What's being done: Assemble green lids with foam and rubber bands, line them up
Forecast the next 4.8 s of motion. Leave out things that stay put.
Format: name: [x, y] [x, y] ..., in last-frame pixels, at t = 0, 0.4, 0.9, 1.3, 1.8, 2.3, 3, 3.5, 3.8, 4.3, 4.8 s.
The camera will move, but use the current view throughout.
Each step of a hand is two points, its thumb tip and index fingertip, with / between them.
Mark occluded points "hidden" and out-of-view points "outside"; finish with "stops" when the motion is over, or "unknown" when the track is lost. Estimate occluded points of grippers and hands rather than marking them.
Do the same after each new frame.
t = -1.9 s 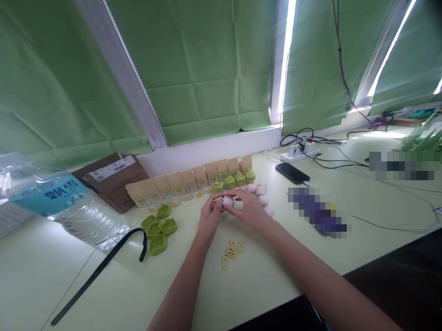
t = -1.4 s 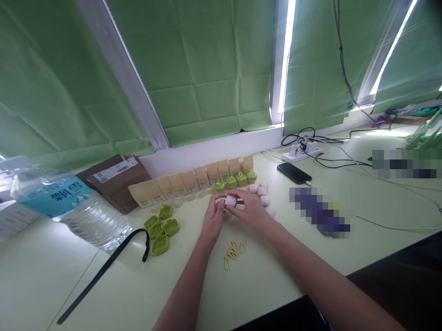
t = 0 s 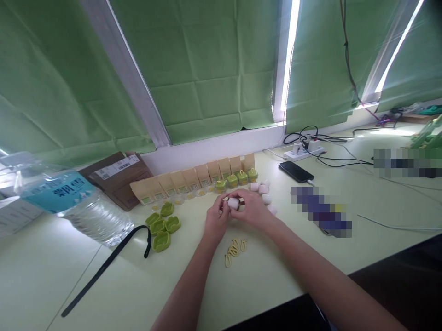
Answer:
green plastic lid: [226, 202] [226, 201] [227, 205] [227, 205] [227, 206] [225, 205] [225, 206] [227, 212] [227, 211] stops
white foam cylinder: [233, 202] [233, 199] [232, 201] [229, 201] [229, 201] [226, 198] hidden hidden hidden hidden hidden
left hand: [227, 202]/[231, 195] [221, 197]/[224, 193] [226, 199]/[229, 195] [224, 198]/[227, 196] [223, 198]/[226, 196] [219, 196]/[222, 195] [216, 201]/[217, 196] [217, 201]/[218, 197] [211, 195]/[210, 188] [213, 183]/[213, 185] [217, 192]/[216, 191]
right hand: [232, 209]/[228, 200] [230, 202]/[228, 194] [229, 204]/[228, 197] [229, 206]/[225, 196] [230, 205]/[224, 196] [226, 211]/[225, 193] [235, 200]/[232, 187] [227, 221]/[221, 205] [228, 219]/[221, 204] [229, 218]/[222, 202] [229, 215]/[224, 201]

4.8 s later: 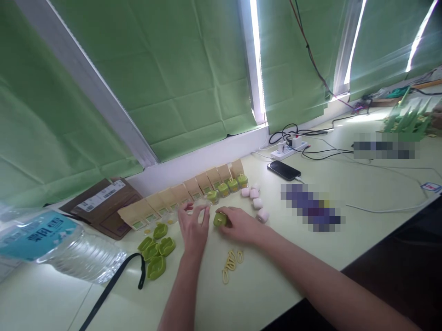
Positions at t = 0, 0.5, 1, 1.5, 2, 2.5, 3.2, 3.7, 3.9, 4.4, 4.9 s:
green plastic lid: [220, 220] [223, 205] [220, 207] [220, 212] [221, 216] [223, 217] [223, 217] [220, 215] [205, 212] [201, 205] [203, 195]
small clear plastic cup: [202, 206] [206, 216] [218, 218] [219, 221] [222, 223] [224, 225] [224, 225] [221, 223] [205, 219] [202, 211] [207, 206]
left hand: [207, 206]/[206, 204] [213, 213]/[212, 212] [226, 220]/[216, 203] [227, 220]/[216, 203] [227, 222]/[218, 204] [221, 216]/[217, 205] [217, 215]/[217, 223] [224, 221]/[221, 211] [210, 217]/[205, 208] [204, 211]/[200, 205] [205, 201]/[201, 194]
right hand: [222, 227]/[216, 213] [223, 214]/[221, 197] [223, 211]/[217, 199] [224, 214]/[216, 208] [227, 211]/[219, 209] [229, 205]/[222, 205] [228, 205]/[222, 209] [229, 204]/[222, 206] [228, 205]/[222, 207] [227, 207]/[220, 210] [225, 209]/[220, 213]

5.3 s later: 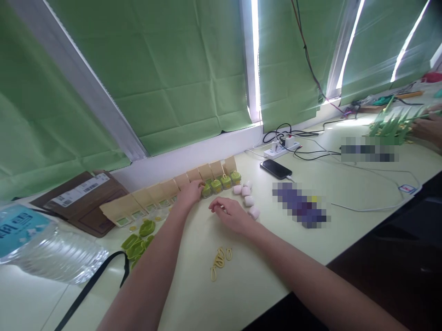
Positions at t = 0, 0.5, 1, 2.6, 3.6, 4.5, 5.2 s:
green plastic lid: [206, 189] [192, 195] stops
green plastic lid: [147, 228] [147, 228] hidden hidden [208, 216] [204, 218] [208, 220]
yellow rubber band: [213, 274] [213, 274] [213, 274] [213, 274] [213, 274] [206, 229] [211, 216]
left hand: [203, 187]/[204, 184] [201, 185]/[202, 186] [201, 183]/[200, 184] [173, 217]/[172, 216] [210, 222]/[210, 220] [209, 225]/[206, 220] [211, 227]/[208, 212]
right hand: [217, 207]/[210, 211] [217, 206]/[210, 210] [217, 207]/[210, 211] [216, 227]/[209, 231] [213, 270]/[211, 260] [205, 225]/[207, 225] [214, 217]/[210, 215]

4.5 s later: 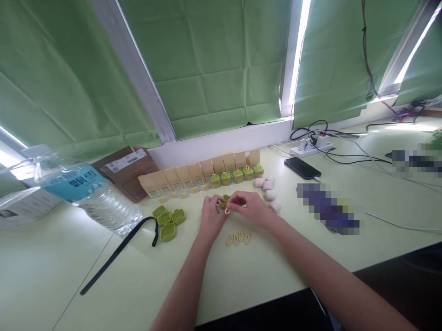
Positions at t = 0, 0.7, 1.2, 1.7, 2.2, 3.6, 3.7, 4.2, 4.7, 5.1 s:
yellow rubber band: [227, 211] [232, 200] [230, 200] hidden hidden hidden [228, 198] stops
left hand: [228, 208]/[225, 203] [230, 211]/[228, 197] [228, 208]/[228, 193] [229, 208]/[230, 193] [231, 209]/[233, 195] [230, 207]/[230, 193] [228, 205]/[228, 191] [229, 204]/[229, 191] [229, 204]/[228, 194] [230, 205]/[229, 195]
right hand: [227, 206]/[228, 207] [235, 201]/[231, 199] [235, 200]/[231, 198] [234, 201]/[231, 197] [235, 202]/[232, 203] [234, 199]/[231, 198] [235, 197]/[232, 192] [232, 199]/[231, 191] [232, 201]/[230, 194] [233, 203]/[230, 195]

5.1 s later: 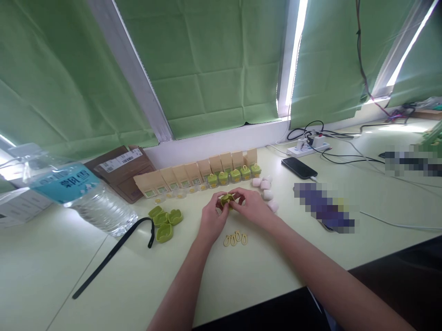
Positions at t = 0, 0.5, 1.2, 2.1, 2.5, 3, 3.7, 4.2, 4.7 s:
white foam cylinder: [267, 195] [267, 195] [267, 195] [267, 195] [267, 195] [267, 195] [253, 207] [244, 199] [235, 193]
right hand: [231, 203]/[228, 196] [232, 206]/[227, 199] [232, 205]/[227, 199] [232, 204]/[228, 200] [232, 204]/[228, 201] [234, 196]/[233, 190] [251, 185]/[250, 185] [240, 205]/[238, 196] [232, 200]/[232, 184]

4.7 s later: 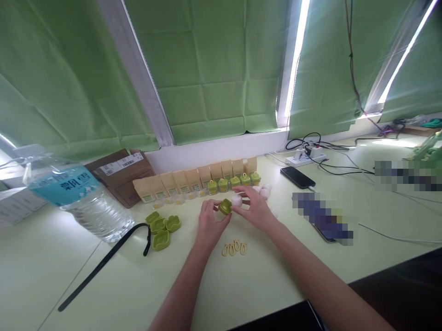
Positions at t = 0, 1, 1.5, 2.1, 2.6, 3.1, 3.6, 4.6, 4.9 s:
white foam cylinder: [236, 200] [231, 201] [232, 201] [232, 202] [232, 203] [230, 201] [230, 203] [230, 209] [232, 206]
right hand: [232, 207]/[233, 192] [234, 203]/[227, 195] [233, 203]/[230, 194] [232, 205]/[230, 194] [233, 206]/[228, 195] [231, 204]/[230, 197] [230, 207]/[227, 198] [228, 214]/[227, 205] [231, 210]/[228, 201]

